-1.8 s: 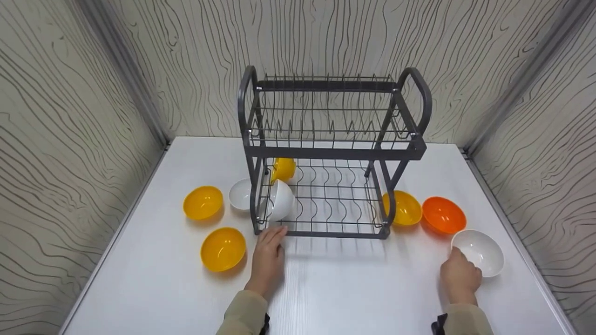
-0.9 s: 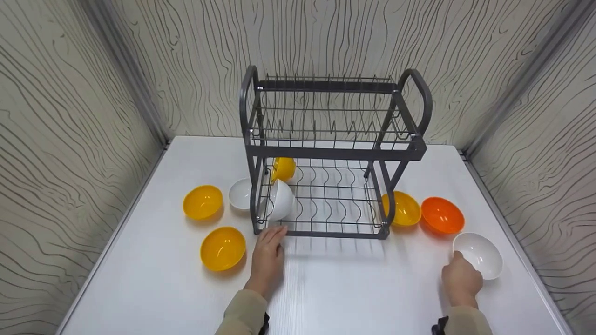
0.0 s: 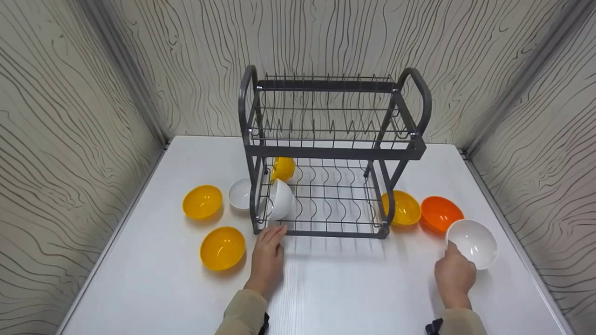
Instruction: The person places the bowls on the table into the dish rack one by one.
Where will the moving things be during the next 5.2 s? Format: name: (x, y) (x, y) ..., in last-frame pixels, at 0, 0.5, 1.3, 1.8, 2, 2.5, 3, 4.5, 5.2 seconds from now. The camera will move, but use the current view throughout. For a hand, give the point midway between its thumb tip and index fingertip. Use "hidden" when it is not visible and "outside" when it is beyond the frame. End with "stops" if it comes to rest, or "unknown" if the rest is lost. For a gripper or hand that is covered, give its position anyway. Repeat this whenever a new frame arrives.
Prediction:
white plastic bowl: (472, 244) (461, 234) (438, 216) (434, 212) (427, 210) (418, 209) (408, 208) (355, 216) (338, 225)
left hand: (291, 242) (291, 242) (291, 242) (291, 242) (291, 242) (291, 242) (291, 241) (320, 231) (325, 236)
right hand: (453, 257) (442, 247) (422, 231) (419, 227) (414, 226) (404, 224) (397, 226) (349, 241) (335, 255)

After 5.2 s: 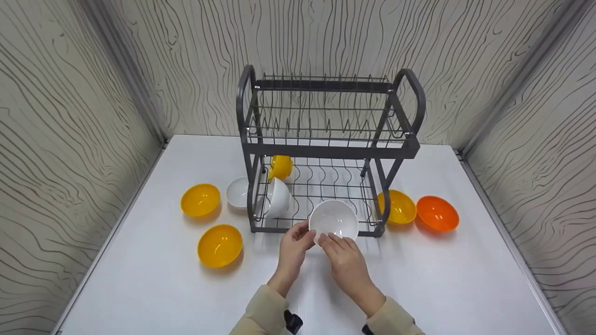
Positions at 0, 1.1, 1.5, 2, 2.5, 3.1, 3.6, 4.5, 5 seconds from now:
white plastic bowl: (333, 222) (323, 224) (325, 227) (321, 228) (319, 229) (319, 228) (321, 223) (324, 203) (318, 185)
left hand: (320, 234) (312, 238) (314, 240) (311, 241) (311, 242) (313, 244) (307, 232) (312, 238) (313, 238)
right hand: (330, 252) (350, 233) (351, 233) (349, 233) (346, 232) (343, 228) (343, 221) (345, 204) (336, 184)

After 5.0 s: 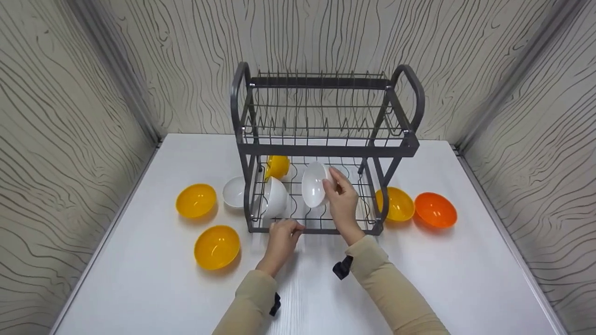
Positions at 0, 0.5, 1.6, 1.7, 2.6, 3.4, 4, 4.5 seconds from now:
white plastic bowl: (316, 184) (305, 175) (295, 174) (295, 174) (292, 168) stops
right hand: (334, 182) (320, 169) (303, 165) (302, 164) (297, 163) stops

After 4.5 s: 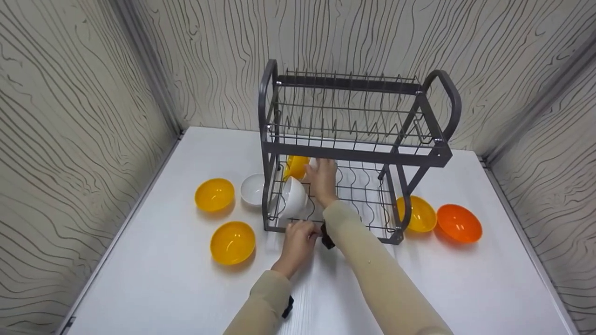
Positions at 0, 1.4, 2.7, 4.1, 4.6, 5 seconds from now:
right hand: (316, 163) (313, 162) (321, 172) (391, 213) (440, 222) (429, 222)

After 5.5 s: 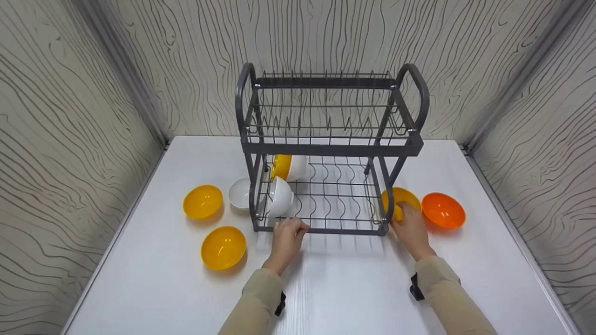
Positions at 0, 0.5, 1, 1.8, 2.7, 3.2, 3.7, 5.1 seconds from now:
yellow plastic bowl: (401, 203) (402, 204) (405, 204) (418, 201) (420, 198) (407, 198) (381, 199) (334, 213)
left hand: (315, 237) (315, 237) (315, 237) (315, 237) (316, 237) (315, 237) (318, 233) (322, 226)
right hand: (400, 218) (396, 227) (399, 225) (413, 225) (415, 226) (401, 226) (377, 228) (337, 243)

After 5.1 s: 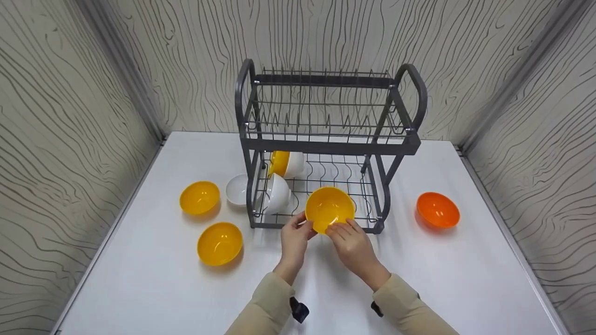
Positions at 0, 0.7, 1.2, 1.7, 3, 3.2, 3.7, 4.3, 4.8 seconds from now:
yellow plastic bowl: (331, 210) (323, 211) (328, 214) (324, 215) (331, 205) (329, 203) (322, 198) (310, 197) (304, 195)
left hand: (319, 222) (314, 226) (318, 229) (315, 229) (299, 231) stops
right hand: (333, 240) (358, 219) (357, 215) (352, 214) (357, 205) (354, 203) (346, 199) (329, 197) (319, 195)

